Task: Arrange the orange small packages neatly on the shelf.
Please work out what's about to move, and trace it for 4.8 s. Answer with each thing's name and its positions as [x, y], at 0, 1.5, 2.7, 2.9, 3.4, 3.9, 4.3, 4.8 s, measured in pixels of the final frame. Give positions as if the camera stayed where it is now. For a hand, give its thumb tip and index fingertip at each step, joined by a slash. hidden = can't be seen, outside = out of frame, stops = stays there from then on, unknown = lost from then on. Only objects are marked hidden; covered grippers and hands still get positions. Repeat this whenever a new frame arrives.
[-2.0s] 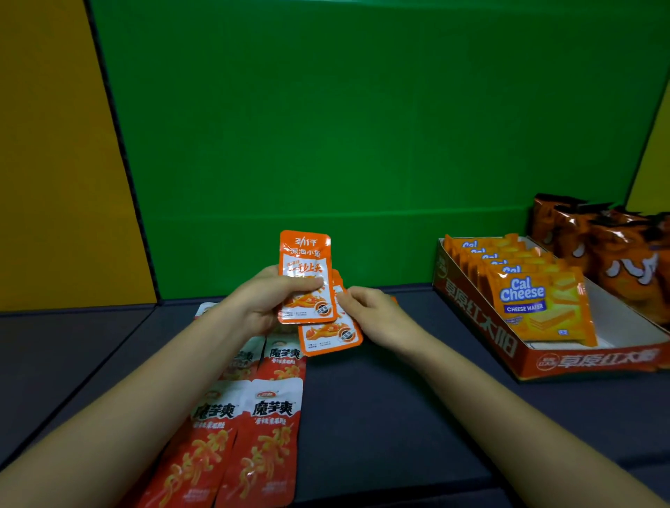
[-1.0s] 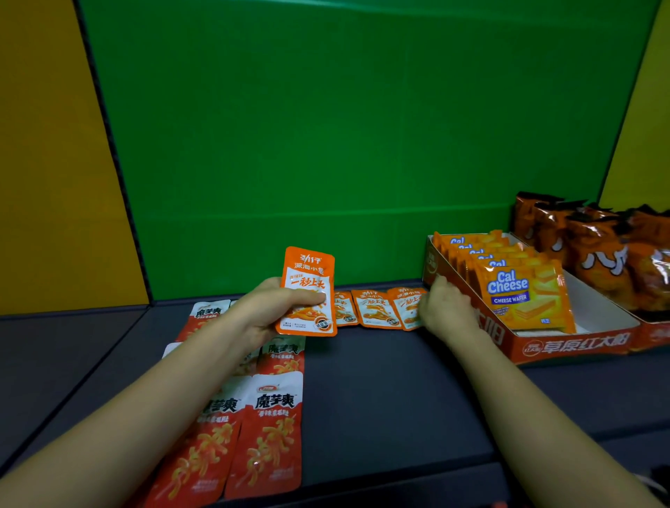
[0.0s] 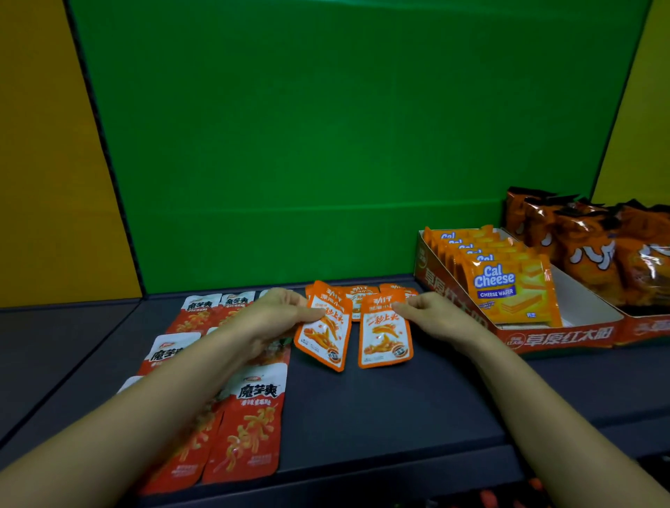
small orange snack packet: [325, 326] [332, 351] stops
left hand: [327, 313]/[310, 323] [99, 339]/[90, 330] outside outside outside outside outside outside
right hand: [388, 302]/[400, 329] [201, 328]/[202, 318] outside outside outside outside outside outside

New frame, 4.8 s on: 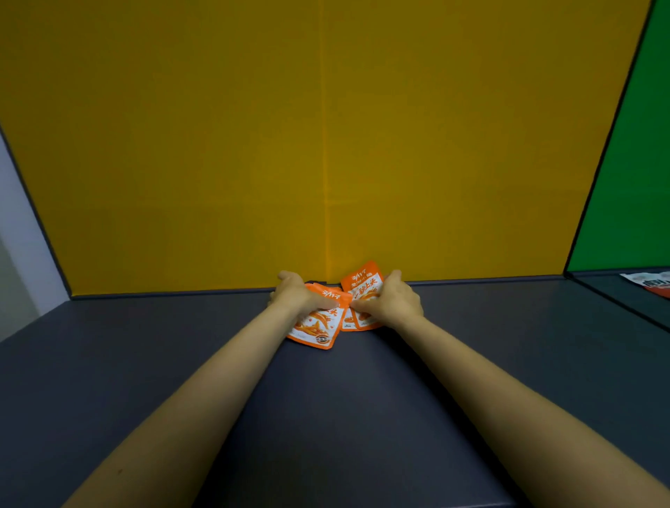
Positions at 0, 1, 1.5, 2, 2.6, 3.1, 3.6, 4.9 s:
small orange snack packet: [319, 317] [445, 300] outside outside outside outside outside outside
small orange snack packet: [313, 309] [447, 276] outside outside outside outside outside hidden
small orange snack packet: [358, 314] [543, 318] outside outside outside outside outside outside
small orange snack packet: [366, 290] [599, 294] outside outside outside outside outside outside
left hand: [338, 301]/[285, 279] [455, 275]/[452, 277] outside outside outside outside outside outside
right hand: [347, 300]/[384, 282] [565, 297]/[560, 295] outside outside outside outside outside outside

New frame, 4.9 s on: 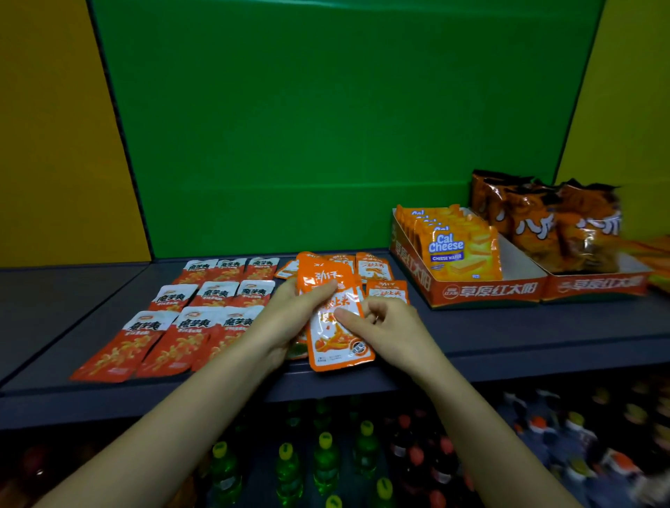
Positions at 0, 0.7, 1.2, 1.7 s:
small orange snack packet: [317, 285] [348, 322] [350, 331] [346, 335]
small orange snack packet: [338, 318] [397, 325] stops
left hand: [338, 281]/[341, 285] [345, 300]/[332, 291] [351, 306]/[329, 293] [315, 270]/[312, 263]
right hand: [335, 309]/[373, 327] [395, 312]/[430, 331] [394, 313]/[425, 326] [392, 294]/[413, 300]

